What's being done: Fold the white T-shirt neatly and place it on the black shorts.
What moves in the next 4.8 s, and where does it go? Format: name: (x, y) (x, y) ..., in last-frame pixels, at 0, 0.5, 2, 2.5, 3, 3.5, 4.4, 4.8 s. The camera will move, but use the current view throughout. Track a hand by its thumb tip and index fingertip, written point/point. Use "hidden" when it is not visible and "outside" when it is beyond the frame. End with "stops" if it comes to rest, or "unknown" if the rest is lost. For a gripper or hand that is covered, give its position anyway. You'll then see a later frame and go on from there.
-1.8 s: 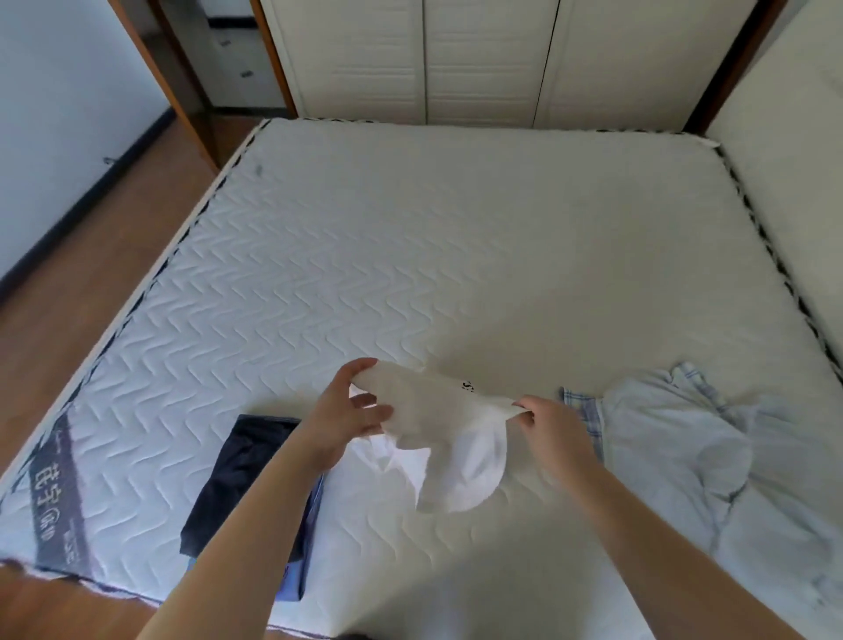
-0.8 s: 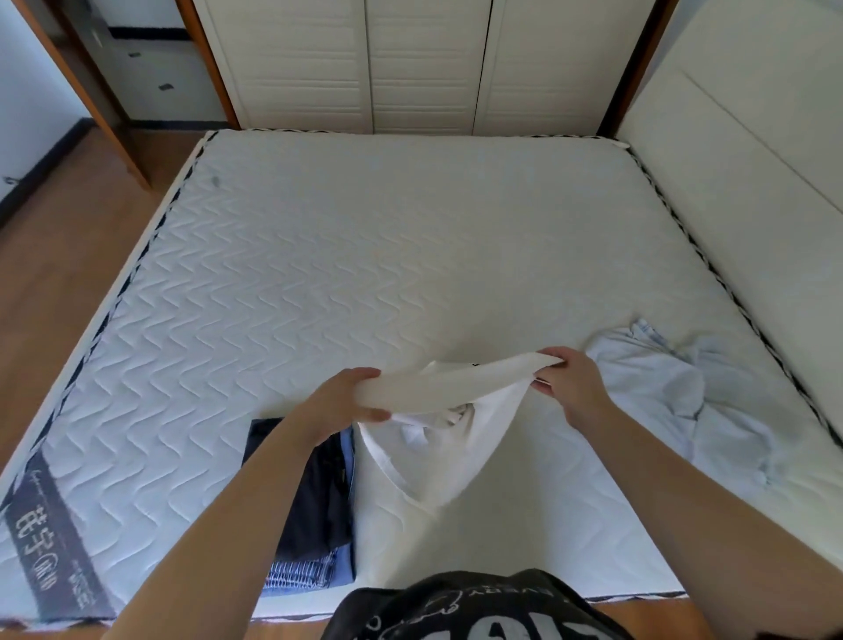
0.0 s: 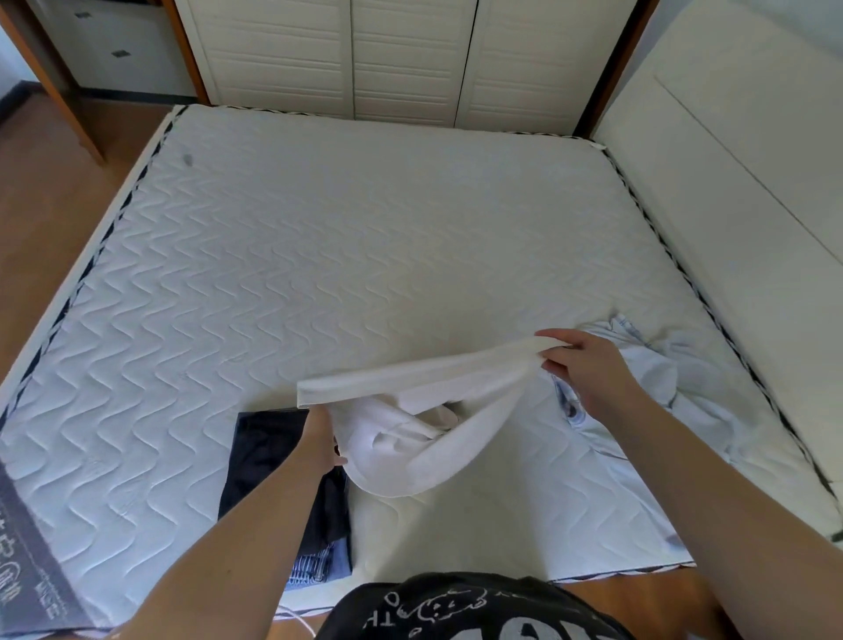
white T-shirt: (424, 416) (435, 400) (541, 322) (587, 230) (541, 192) (545, 118) (494, 368) (486, 408)
left hand: (338, 390)/(357, 407) (390, 433)/(378, 425) (405, 218)/(419, 209) (414, 86)/(417, 87) (408, 19)/(403, 34) outside (360, 454)/(363, 442) (353, 520)/(357, 509)
right hand: (546, 355)/(536, 334) (527, 312)/(522, 297) (704, 279)/(692, 258) (767, 165)/(761, 162) (690, 114)/(685, 109) (717, 78)/(713, 73) (638, 443)/(630, 437) (644, 513)/(637, 502)

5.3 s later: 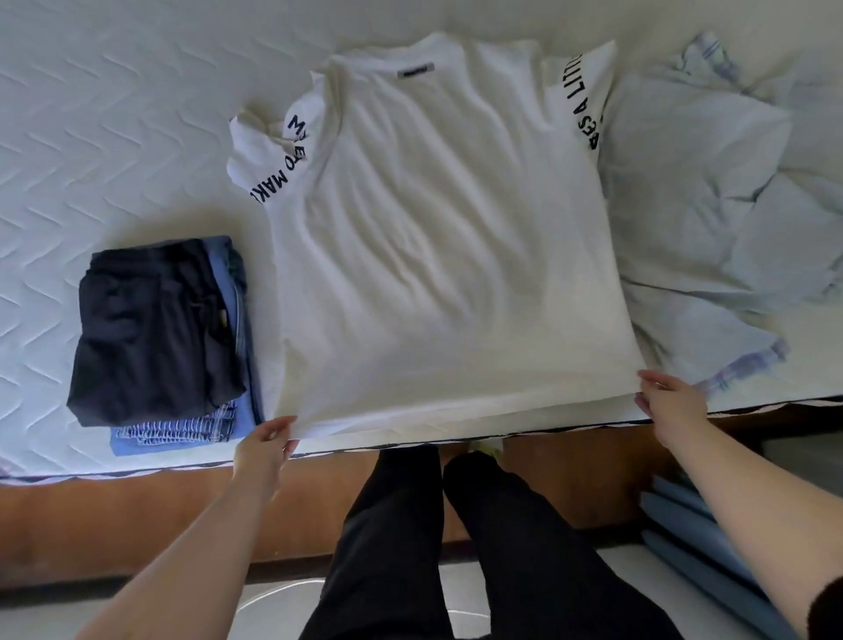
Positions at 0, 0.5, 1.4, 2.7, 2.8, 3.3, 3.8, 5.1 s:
white T-shirt: (445, 244) (443, 235) (438, 232) (440, 238) (441, 238) (442, 243) (445, 258) (402, 194)
left hand: (287, 429)/(291, 419) (339, 414)/(347, 427) (357, 416)/(359, 426) (301, 413)/(288, 423) (291, 415)/(289, 428) (297, 417)/(280, 413) (314, 314)/(307, 297) (288, 161)/(270, 151)
right hand: (641, 386)/(636, 376) (538, 398)/(534, 403) (532, 387)/(537, 395) (623, 366)/(630, 374) (628, 365)/(634, 375) (635, 371)/(653, 374) (482, 285)/(484, 271) (334, 142)/(336, 98)

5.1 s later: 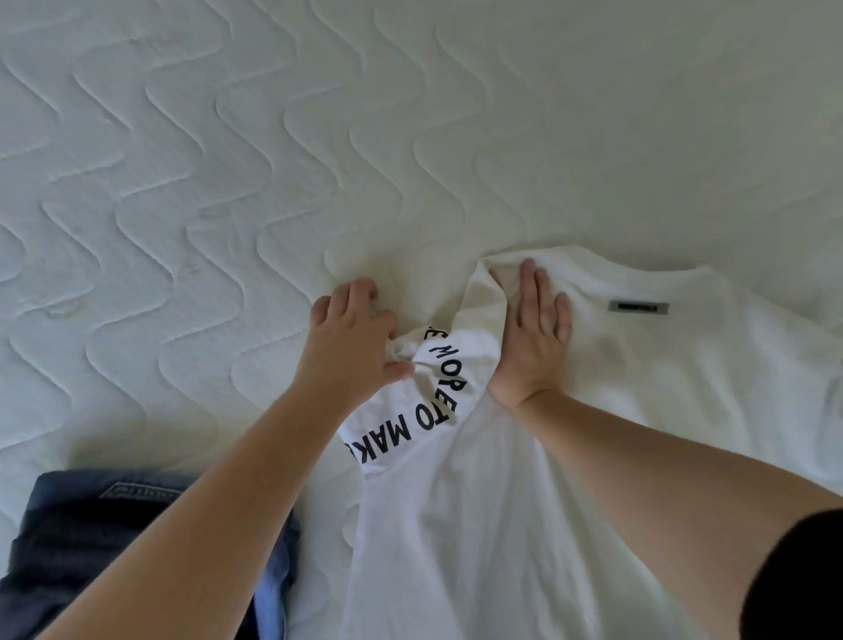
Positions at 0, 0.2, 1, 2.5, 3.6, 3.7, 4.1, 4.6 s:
white T-shirt: (586, 508) (580, 504) (575, 526) (562, 528) (569, 508) (571, 509) (566, 508) (652, 564)
left hand: (409, 371)/(383, 340) (414, 349)/(402, 335) (297, 358)/(267, 356) (279, 477)/(266, 486) (255, 407)/(258, 371) (270, 386)/(264, 379) (270, 348)/(293, 377) (535, 438)/(570, 405)
right hand: (476, 336)/(503, 276) (476, 332)/(503, 276) (477, 326)/(499, 272) (480, 324)/(501, 273) (479, 324)/(479, 276) (479, 324)/(480, 273) (422, 309)/(468, 252) (579, 283)/(548, 282)

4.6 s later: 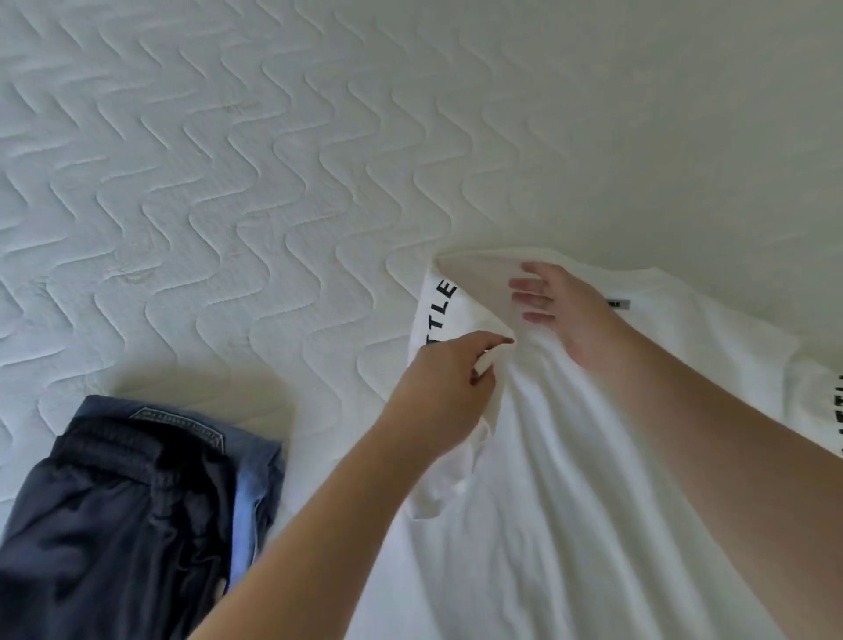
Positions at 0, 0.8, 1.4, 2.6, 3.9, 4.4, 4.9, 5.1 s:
white T-shirt: (593, 495) (605, 505) (616, 506) (631, 543) outside outside outside outside
left hand: (483, 364)/(513, 339) (457, 291)/(462, 277) (469, 263)/(457, 257) (459, 264)/(454, 264) outside outside outside outside
right hand: (533, 265)/(514, 270) (570, 402)/(570, 397) (588, 407)/(584, 399) (573, 458)/(579, 476) (403, 611)/(411, 626) outside outside outside

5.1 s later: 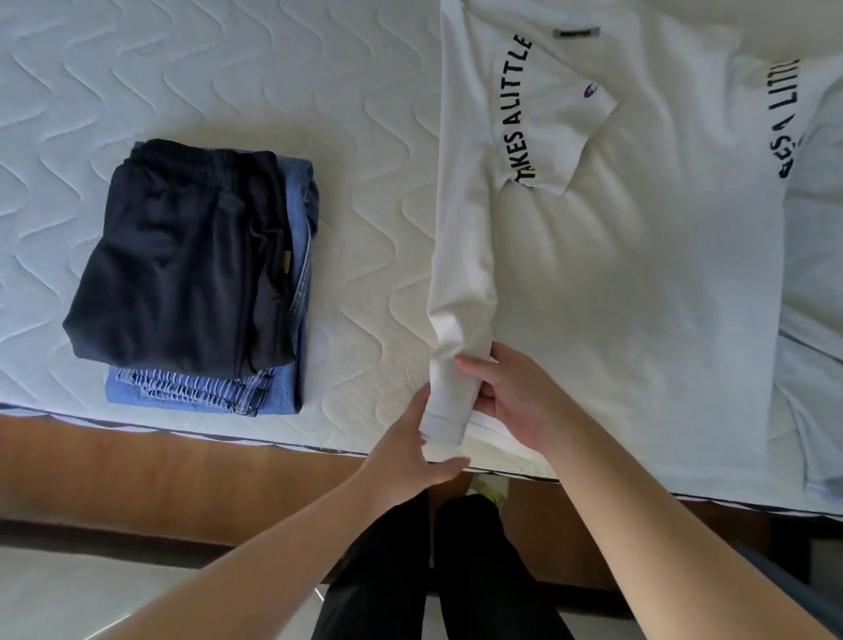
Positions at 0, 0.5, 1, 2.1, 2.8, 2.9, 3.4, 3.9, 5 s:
white T-shirt: (613, 251) (613, 255) (616, 260) (613, 252) (615, 242) (615, 239) (590, 242) (592, 230) (608, 236)
left hand: (466, 458)/(448, 383) (410, 454)/(416, 397) (404, 465)/(430, 392) (478, 216)/(478, 158) (443, 83)/(445, 52) (436, 49)/(440, 8) (443, 13)/(444, 16) (459, 7)/(447, 1) (456, 65)/(447, 66)
right hand: (454, 358)/(450, 349) (500, 397)/(504, 421) (502, 409)/(512, 424) (522, 171)/(543, 174) (516, 171)/(515, 194) (529, 156)/(525, 188) (586, 110)/(596, 129) (611, 105)/(619, 119) (489, 184)/(485, 148)

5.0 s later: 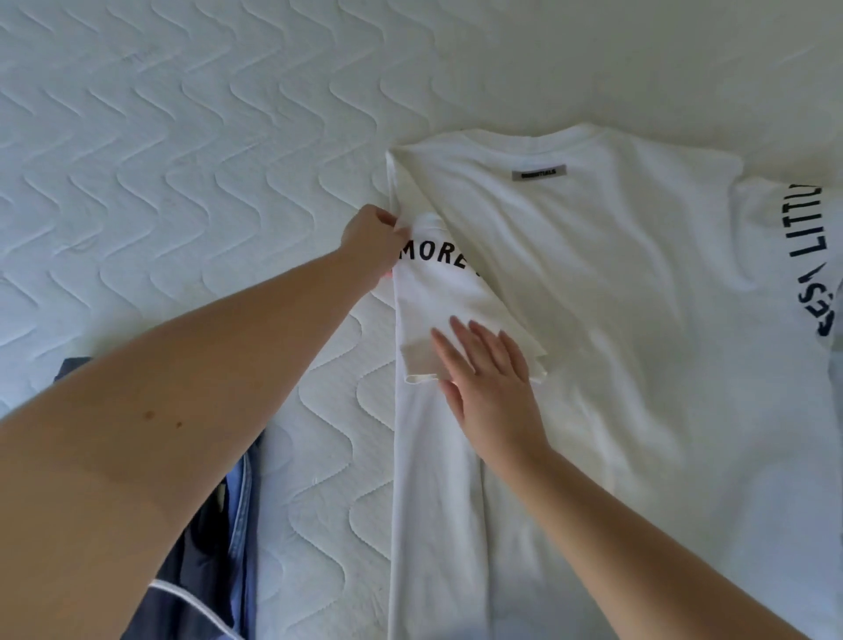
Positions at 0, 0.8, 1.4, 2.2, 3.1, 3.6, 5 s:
white T-shirt: (606, 416) (615, 418) (610, 419) (607, 423) (622, 440) (614, 394) (610, 381)
left hand: (407, 225)/(397, 226) (421, 342)/(392, 339) (410, 474)/(394, 489) outside (644, 313)/(666, 258) (652, 299)/(662, 197) (655, 273)/(635, 197)
right hand: (451, 374)/(443, 332) (557, 387)/(540, 349) (472, 485)/(488, 495) outside (813, 313)/(804, 296) (805, 221)/(835, 209) outside

